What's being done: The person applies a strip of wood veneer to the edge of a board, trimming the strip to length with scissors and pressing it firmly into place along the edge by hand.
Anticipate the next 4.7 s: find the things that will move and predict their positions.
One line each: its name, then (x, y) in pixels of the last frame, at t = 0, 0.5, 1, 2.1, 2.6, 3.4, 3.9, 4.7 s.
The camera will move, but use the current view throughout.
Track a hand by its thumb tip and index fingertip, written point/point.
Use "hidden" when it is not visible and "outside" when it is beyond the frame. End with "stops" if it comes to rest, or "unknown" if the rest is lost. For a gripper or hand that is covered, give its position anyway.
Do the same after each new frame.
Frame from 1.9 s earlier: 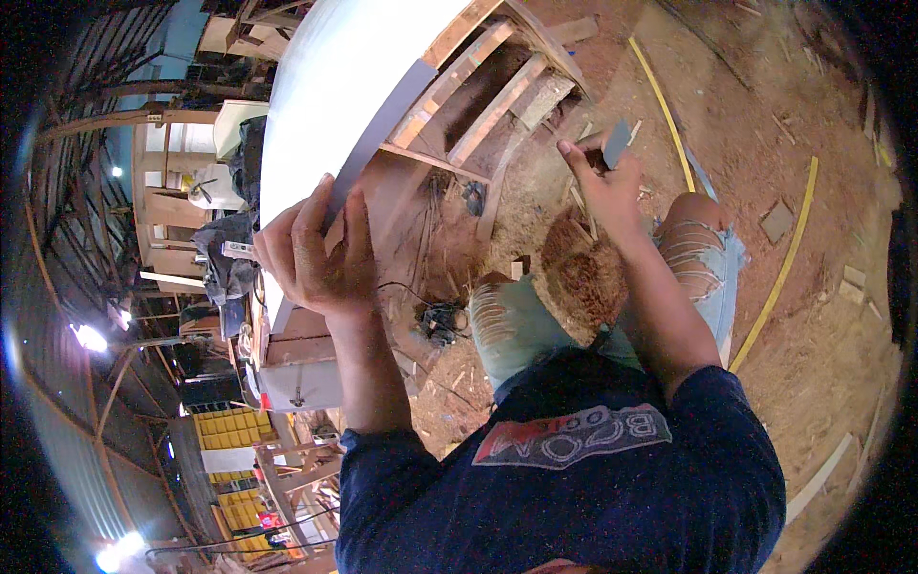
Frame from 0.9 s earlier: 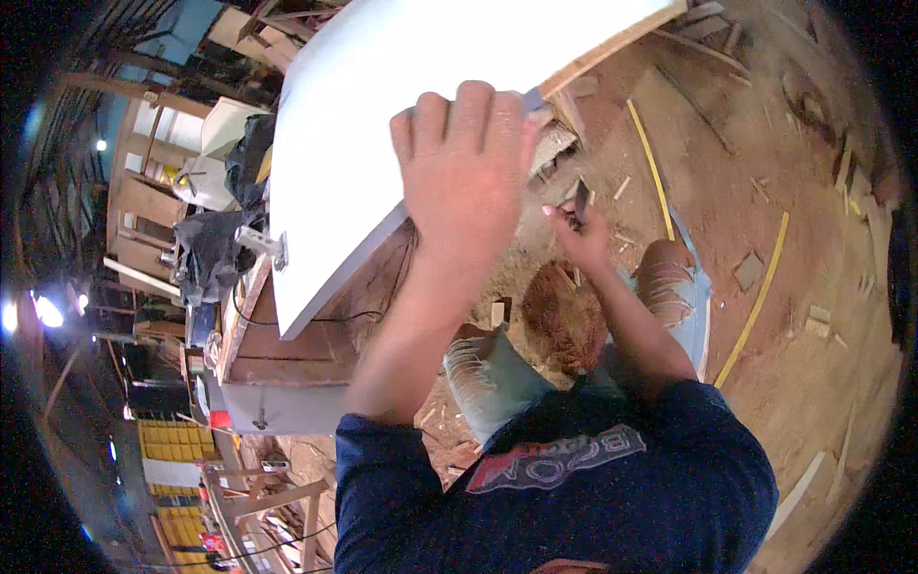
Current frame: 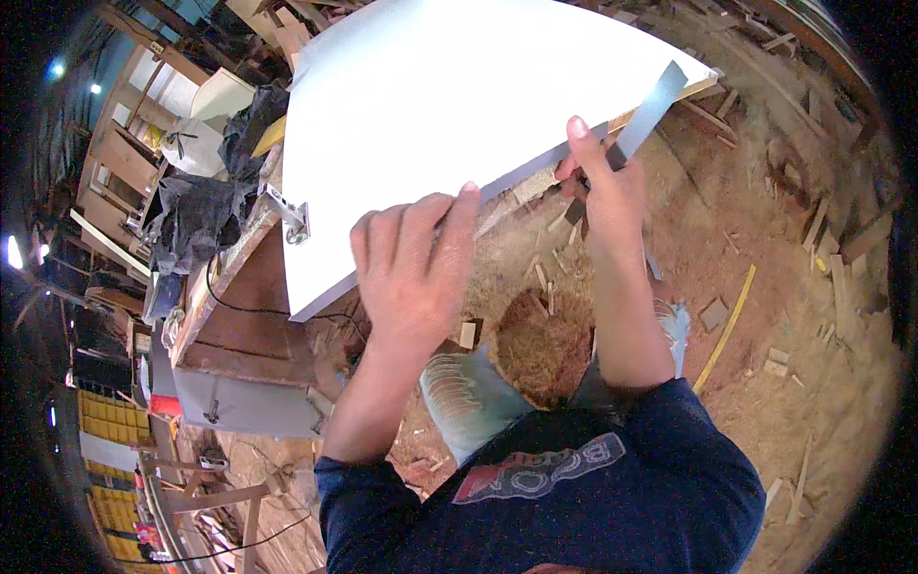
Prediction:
long grey veneer strip: (488, 191) (502, 184) (424, 235) (454, 212) (465, 209) (466, 208) (451, 213) (447, 223)
short grey veneer strip: (621, 148) (612, 146) (622, 140) (631, 167) (622, 135) (619, 132) (665, 142) (658, 91)
left hand: (456, 219)/(469, 191) (471, 209)/(485, 184) (354, 284)/(347, 275) (426, 241)/(428, 217) (432, 243)/(432, 216) (432, 243)/(431, 217) (427, 246)/(428, 217) (417, 253)/(408, 238)
right hand: (572, 124)/(569, 151) (564, 123)/(566, 143) (578, 116)/(581, 145) (598, 149)/(593, 124) (605, 146)/(605, 117) (601, 149)/(611, 119) (630, 212)/(666, 198) (598, 145)/(617, 146)

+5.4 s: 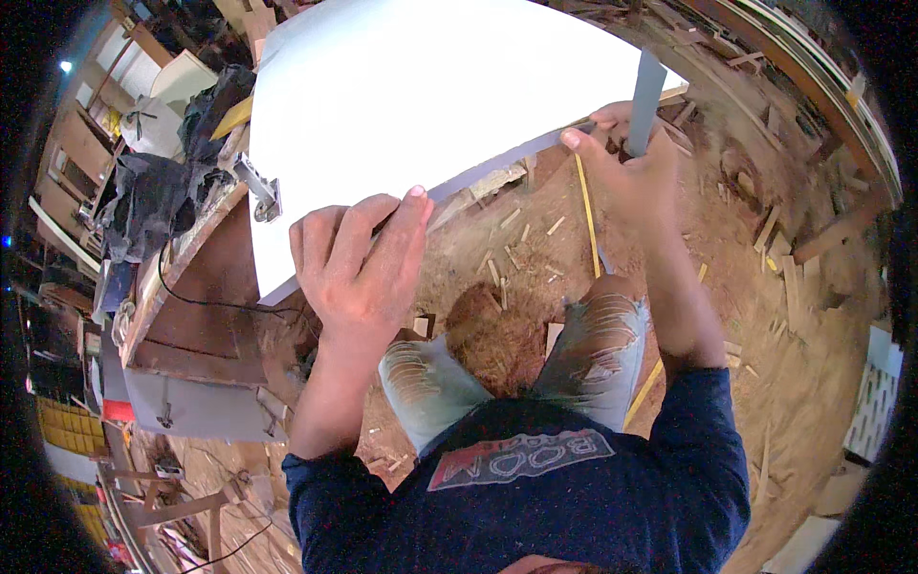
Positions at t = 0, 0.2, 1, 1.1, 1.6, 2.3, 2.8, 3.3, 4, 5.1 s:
long grey veneer strip: (442, 191) (470, 176) (534, 148) (532, 145) (425, 213) (517, 149) (434, 197) (432, 196) (412, 209) (378, 228)
short grey veneer strip: (644, 108) (646, 139) (644, 182) (648, 169) (609, 138) (620, 143) (620, 150) (554, 166) (642, 203) (463, 189)
left hand: (417, 212)/(423, 198) (443, 197)/(451, 184) (495, 164)/(499, 147) (496, 159)/(500, 147) (538, 137)/(544, 127) (490, 161)/(499, 142) (296, 291)/(267, 280) (283, 283)/(272, 268) (281, 286)/(267, 268) (281, 269)/(283, 247)
right hand: (569, 138)/(598, 125) (568, 140)/(594, 119) (571, 151)/(595, 118) (574, 147)/(588, 131) (555, 135)/(541, 149) (560, 129)/(549, 150) (570, 123)/(564, 150) (504, 146)/(495, 163) (558, 175)/(573, 163) (423, 209)/(424, 195)

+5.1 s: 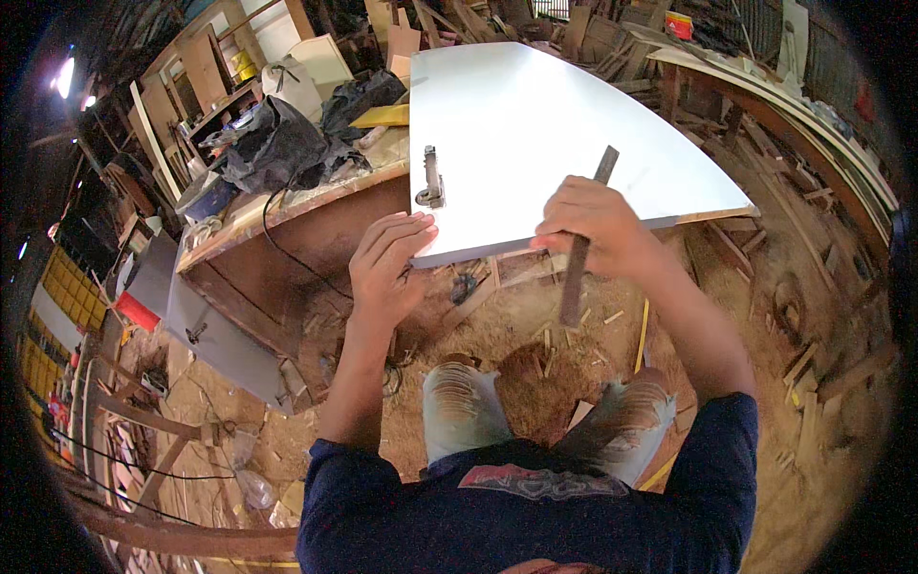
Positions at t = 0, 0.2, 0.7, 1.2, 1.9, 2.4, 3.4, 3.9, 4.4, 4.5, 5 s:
long grey veneer strip: (519, 245) (466, 256) (554, 238) (554, 241) (598, 239) stops
short grey veneer strip: (582, 241) (515, 255) (432, 269) (664, 230) (728, 293) (712, 290) (722, 229) (727, 228) (723, 223) (721, 217) (714, 215)
left hand: (413, 250)/(429, 233) (427, 253)/(425, 226) (426, 255)/(404, 218) (410, 254)/(424, 244) (474, 277)/(454, 262) (652, 303)/(649, 297) (656, 226)/(668, 210) (655, 227)/(670, 211) (663, 219)/(666, 211) stops
right hand: (550, 246)/(555, 236) (480, 258)/(497, 242) (422, 265)/(428, 247) (634, 236)/(639, 225) (784, 272)/(757, 265) (760, 268)/(739, 258) (705, 224)/(696, 220) (701, 221)/(697, 219) (688, 219)/(687, 212) (698, 217)/(698, 211) (720, 219)/(713, 216)

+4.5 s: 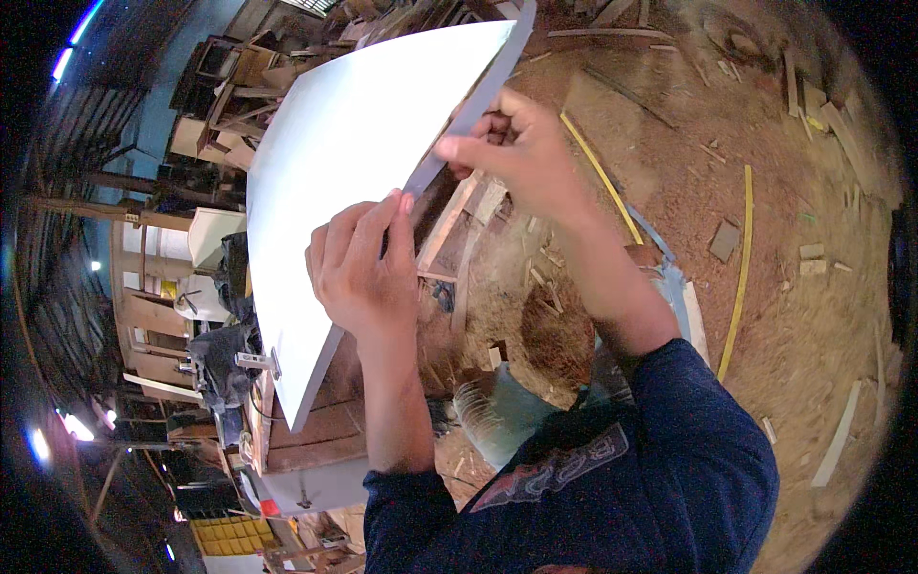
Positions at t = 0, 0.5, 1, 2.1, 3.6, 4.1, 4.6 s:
short grey veneer strip: (480, 98) (472, 105) (464, 111) (336, 328) (224, 485) (227, 474) (216, 478)
left hand: (404, 203)/(395, 199) (401, 207)/(394, 195) (411, 214)/(384, 187) (412, 433)/(406, 422) (215, 456)/(222, 462) (218, 450)/(222, 450) (216, 459)/(220, 458)
right hand: (449, 139)/(452, 124) (492, 94)/(489, 94) (490, 92)/(491, 95) (382, 362)/(389, 316) (189, 377)/(202, 376) (199, 438)/(208, 437) (197, 432)/(204, 432)

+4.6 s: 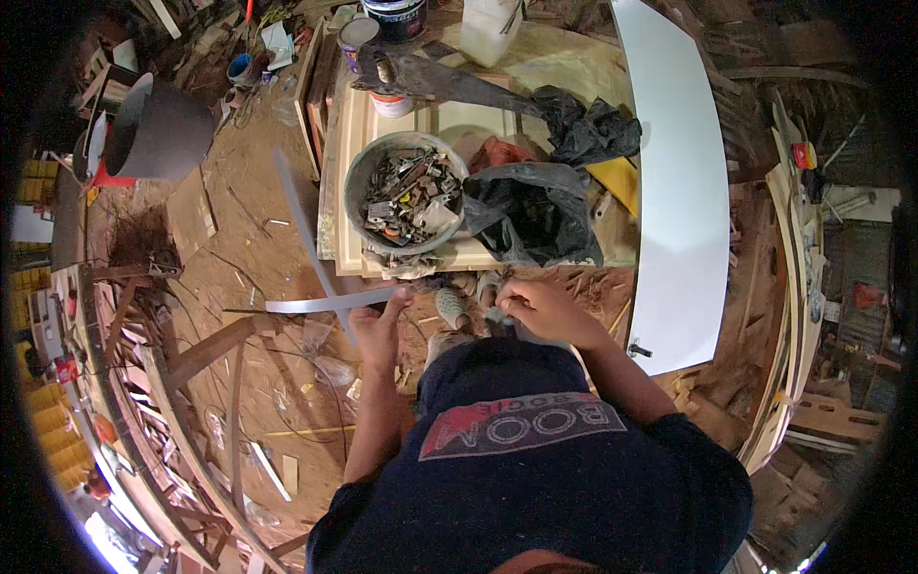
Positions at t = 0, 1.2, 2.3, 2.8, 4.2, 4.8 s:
short grey veneer strip: (339, 301) (358, 279) (366, 281) (357, 285) (288, 328) (299, 393)
black-handled scissors: hidden hidden hidden hidden (442, 304) (419, 344)
left hand: (400, 291)/(394, 285) (436, 252)/(428, 257) (442, 254)/(431, 255) (430, 244)/(422, 247) (380, 305)/(378, 277) (329, 351)/(338, 333)
right hand: (507, 302)/(504, 300) (392, 11)/(388, 1) (403, 41)/(402, 38) (389, 20)/(401, 15) (460, 314)/(452, 304) (434, 381)/(420, 353)

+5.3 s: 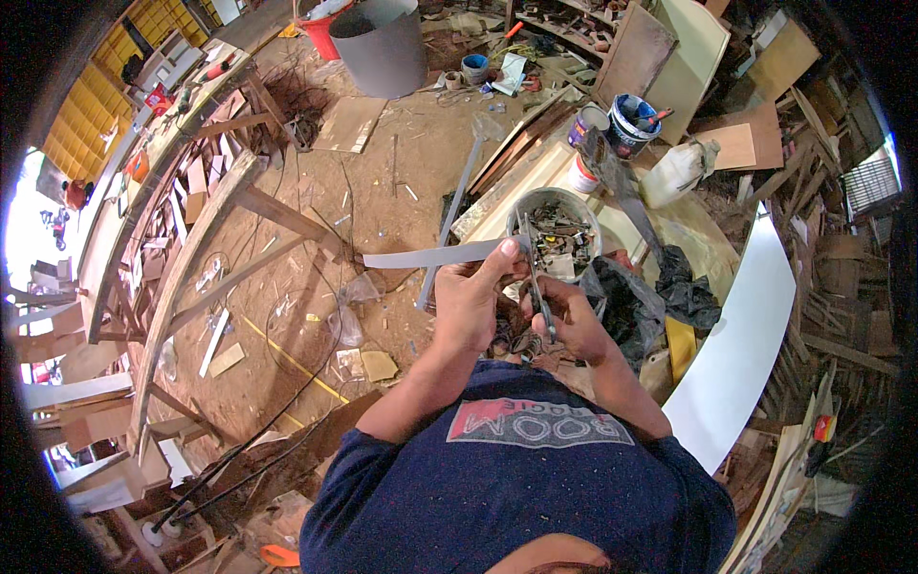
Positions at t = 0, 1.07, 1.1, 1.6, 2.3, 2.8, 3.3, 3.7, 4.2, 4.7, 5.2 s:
short grey veneer strip: (442, 255) (444, 261) (444, 260) (465, 257) (522, 260) (621, 295) (677, 457) (649, 505) (602, 563) (586, 560) (626, 550)
black-handled scissors: (536, 283) (536, 293) (536, 293) (547, 285) (638, 326) (642, 440) (635, 446) (643, 465) stops
left hand: (509, 243)/(513, 246) (510, 247)/(513, 251) (511, 247)/(514, 251) (520, 249)/(527, 248) (577, 273)/(580, 278) (623, 364)/(620, 361) (627, 494)/(623, 491) (604, 527)/(603, 521) (592, 538)/(583, 531) (498, 544)/(487, 538) (511, 562)/(507, 562)
right hand: (530, 322)/(528, 313) (519, 316)/(524, 300) (522, 318)/(525, 301) (539, 326)/(533, 304) (623, 345)/(613, 350) (634, 443)/(634, 455) (630, 458)/(633, 462) (658, 518)/(662, 516) (605, 560)/(604, 555) (585, 556)/(588, 552) (623, 549)/(631, 546)

